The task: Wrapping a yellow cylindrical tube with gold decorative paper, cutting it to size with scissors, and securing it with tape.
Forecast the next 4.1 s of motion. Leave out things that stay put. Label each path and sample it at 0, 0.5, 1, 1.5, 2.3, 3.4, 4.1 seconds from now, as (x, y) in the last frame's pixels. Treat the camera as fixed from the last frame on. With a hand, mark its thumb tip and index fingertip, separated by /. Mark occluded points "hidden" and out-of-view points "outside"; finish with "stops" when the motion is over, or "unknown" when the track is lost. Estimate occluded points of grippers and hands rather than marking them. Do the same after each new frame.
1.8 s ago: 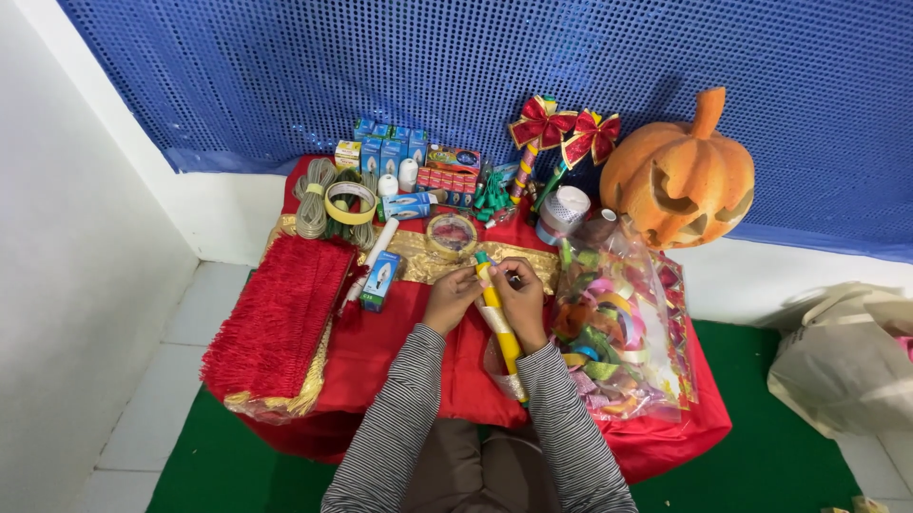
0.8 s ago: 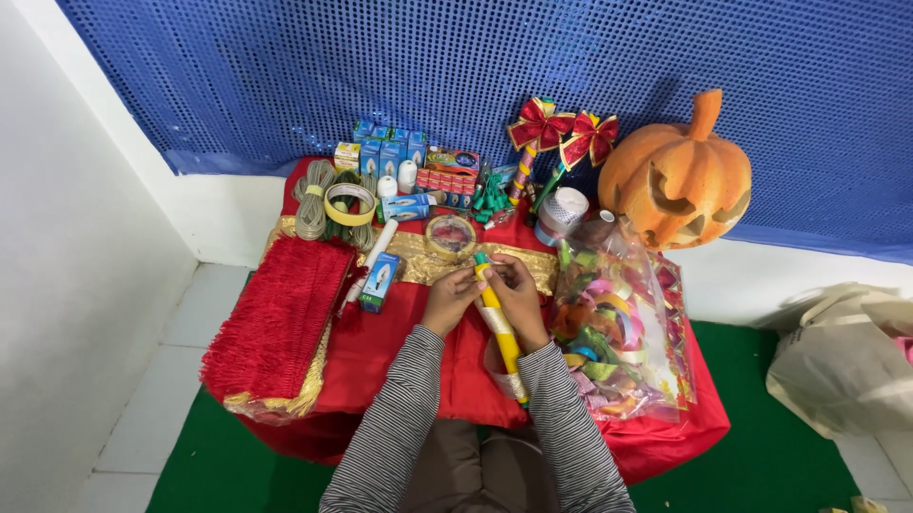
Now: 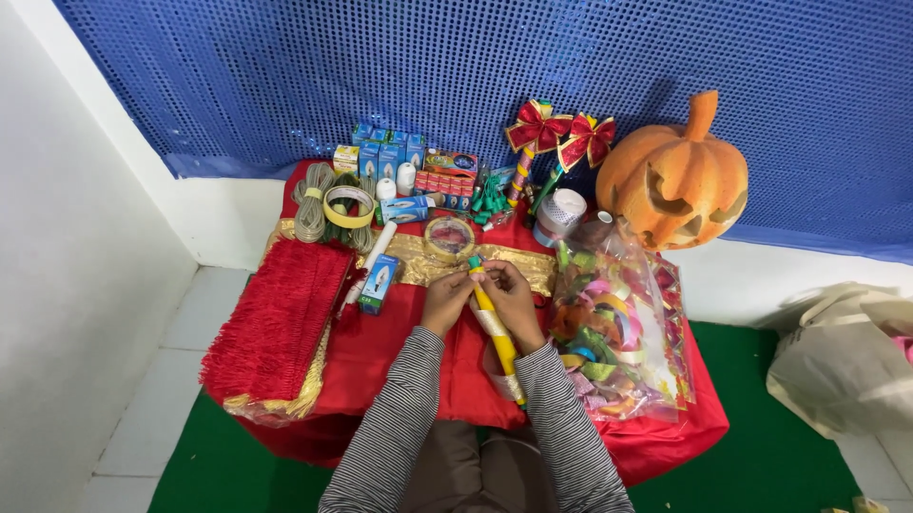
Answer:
right hand: (476, 276)/(480, 264) (478, 275)/(481, 263) (486, 269)/(488, 261) (488, 269)/(491, 259) (488, 272)/(489, 271) (505, 267)/(503, 266) (537, 292)/(536, 287)

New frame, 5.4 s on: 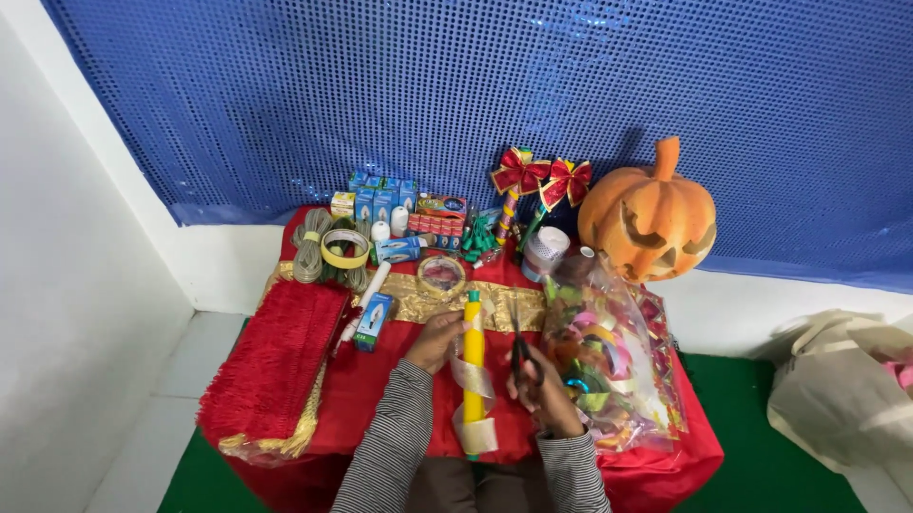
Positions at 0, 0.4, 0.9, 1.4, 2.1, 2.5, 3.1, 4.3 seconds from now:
black-handled scissors: (519, 349) (507, 357) (508, 358) (510, 360) (511, 360) (511, 360) (518, 353) (507, 335)
right hand: (530, 360)/(506, 355) (516, 378)/(495, 373) (512, 380)/(497, 373) (515, 383)/(499, 376) (515, 384)/(501, 377) (514, 383)/(501, 379) (517, 376)/(505, 367) (524, 355)/(527, 337)

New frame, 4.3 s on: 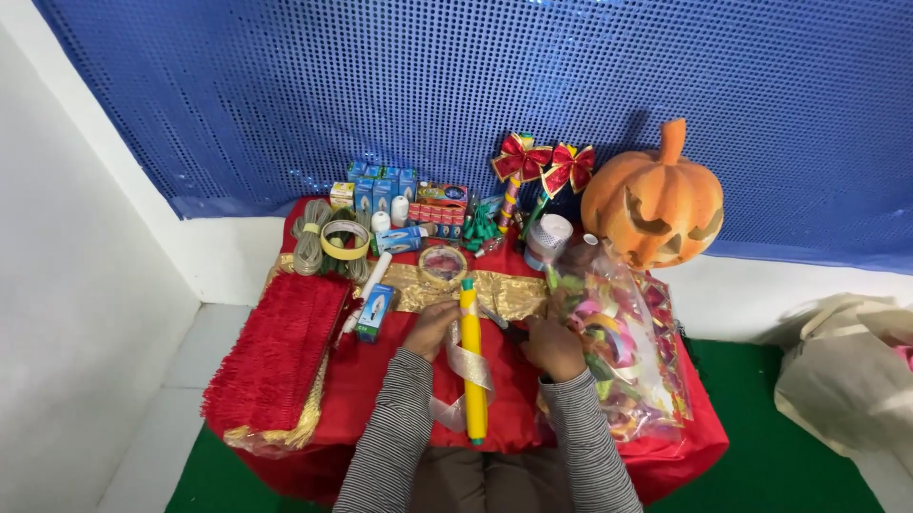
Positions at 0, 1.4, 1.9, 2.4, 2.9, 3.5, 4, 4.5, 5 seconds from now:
yellow tube with green ends: (472, 361) (470, 383) (477, 378) (481, 379) (478, 377) (464, 384) stops
pale gold ribbon strip: (468, 366) (461, 390) (467, 387) (470, 386) (469, 384) (457, 392) stops
left hand: (466, 310)/(471, 305) (473, 338)/(486, 330) (480, 329)/(488, 322) (485, 329)/(489, 322) (481, 330)/(488, 328) (483, 341)/(491, 341) (483, 339)/(490, 339) stops
right hand: (526, 347)/(529, 328) (497, 321)/(493, 318) (517, 309)/(513, 309) (505, 312)/(505, 315) (507, 312)/(503, 312) (503, 323)/(502, 328) (500, 323)/(499, 330) stops

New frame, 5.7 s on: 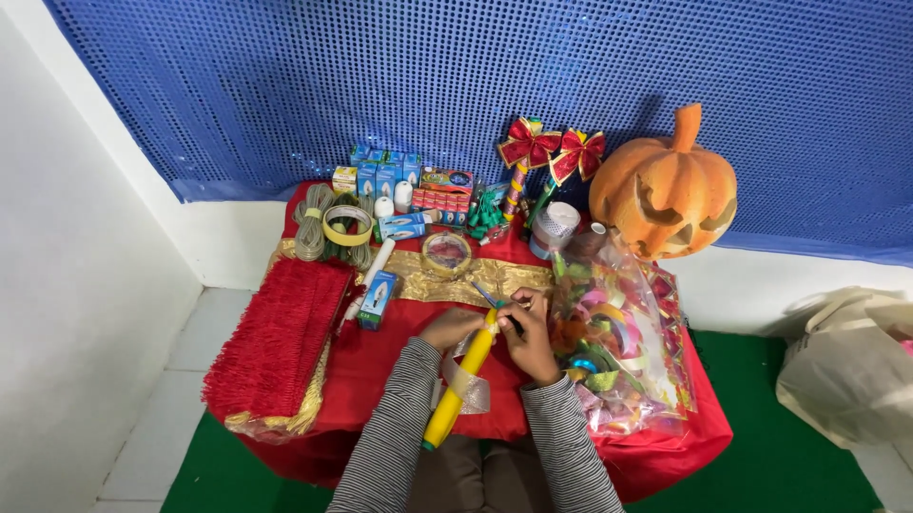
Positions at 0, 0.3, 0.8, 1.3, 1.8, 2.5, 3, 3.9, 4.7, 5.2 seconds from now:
yellow tube with green ends: (465, 373) (465, 373) (466, 374) (468, 374) (467, 368) (466, 363) (478, 358) (491, 355) (479, 349) (471, 349)
pale gold ribbon strip: (458, 378) (458, 378) (458, 380) (460, 381) (457, 377) (458, 379) (466, 380) (479, 366) (464, 388) (454, 392)
left hand: (490, 327)/(492, 333) (491, 326)/(493, 333) (488, 326)/(492, 329) (487, 328)/(493, 327) (482, 321)/(491, 321) (482, 315)/(493, 314) (482, 310)/(488, 300) (484, 306)/(489, 293) (474, 299)/(479, 288) (466, 297)/(474, 285)
right hand: (498, 316)/(497, 320) (496, 316)/(496, 318) (493, 316)/(499, 298) (497, 313)/(507, 282) (492, 316)/(509, 278) (496, 318)/(513, 276) (504, 311)/(516, 274) (510, 307)/(496, 290) (499, 330)/(493, 288) (494, 334)/(506, 290)

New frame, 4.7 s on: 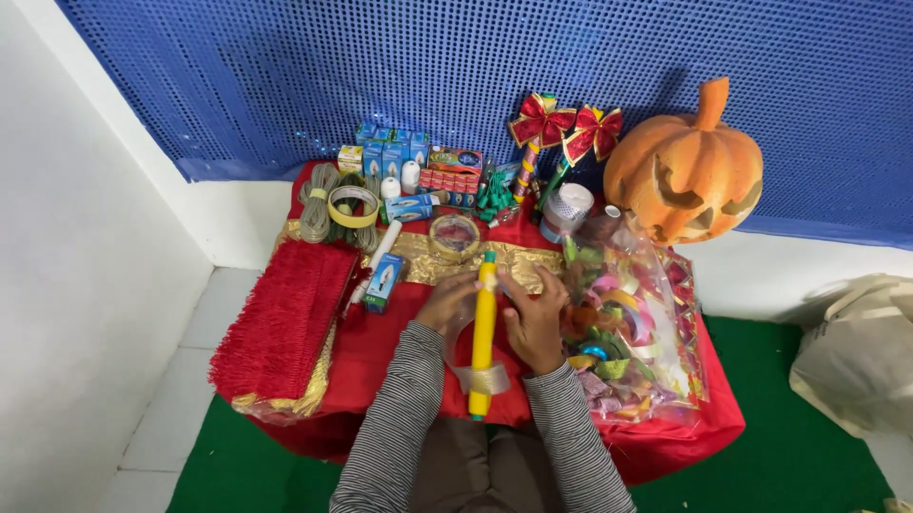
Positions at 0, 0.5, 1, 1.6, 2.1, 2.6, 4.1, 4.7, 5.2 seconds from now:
yellow tube with green ends: (484, 335) (475, 333) (483, 340) (481, 319) (486, 332) (480, 340) (487, 305) (484, 301) (489, 298)
pale gold ribbon strip: (468, 373) (458, 376) (464, 380) (461, 369) (465, 375) (462, 371) (467, 359) (466, 351) (468, 349)
left hand: (479, 284)/(484, 272) (471, 281)/(479, 269) (479, 287)/(489, 275) (467, 270)/(473, 258) (473, 279)/(478, 267) (479, 286)/(482, 276) (461, 263)/(461, 246) (455, 263)/(452, 244) (465, 266)/(459, 246)
right hand: (503, 316)/(498, 273) (498, 320)/(511, 275) (490, 314)/(486, 279) (507, 298)/(505, 270) (494, 311)/(491, 283) (500, 303)/(488, 288) (483, 308)/(473, 300) (489, 306)/(479, 300) (493, 305)/(484, 297)

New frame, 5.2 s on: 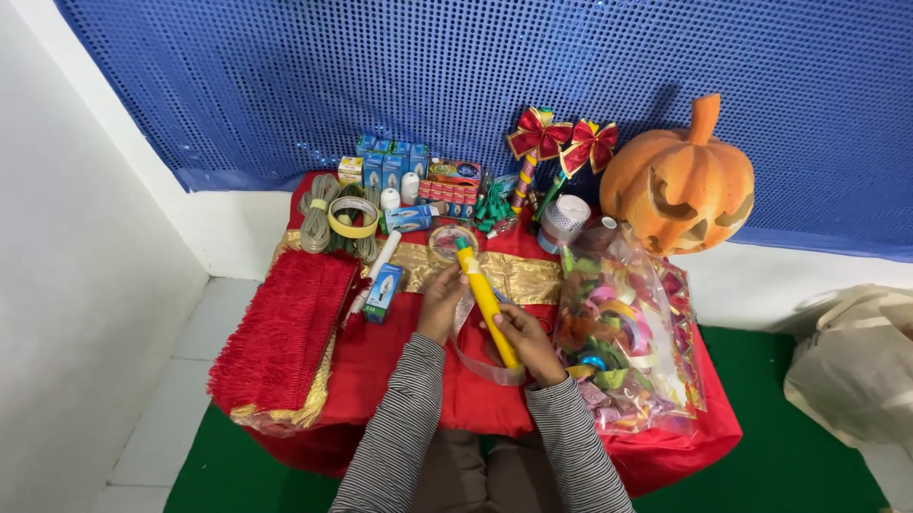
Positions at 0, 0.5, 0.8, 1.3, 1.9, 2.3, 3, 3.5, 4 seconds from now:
pale gold ribbon strip: (468, 361) (475, 353) (476, 355) (478, 350) (488, 337) (486, 335) (486, 343) (479, 341) (499, 334)
left hand: (465, 277)/(460, 258) (476, 291)/(470, 268) (477, 293)/(465, 260) (477, 290)/(456, 257) (467, 286)/(452, 264) (473, 285)/(472, 283) (472, 288)/(468, 295) (470, 289)/(466, 296) (481, 291)/(476, 294)
right hand: (493, 317)/(484, 309) (501, 311)/(498, 298) (501, 314)/(499, 297) (497, 317)/(499, 296) (487, 325)/(491, 303) (487, 327)/(489, 307) (490, 329)/(486, 300) (486, 344)/(480, 304) (506, 323)/(492, 306)

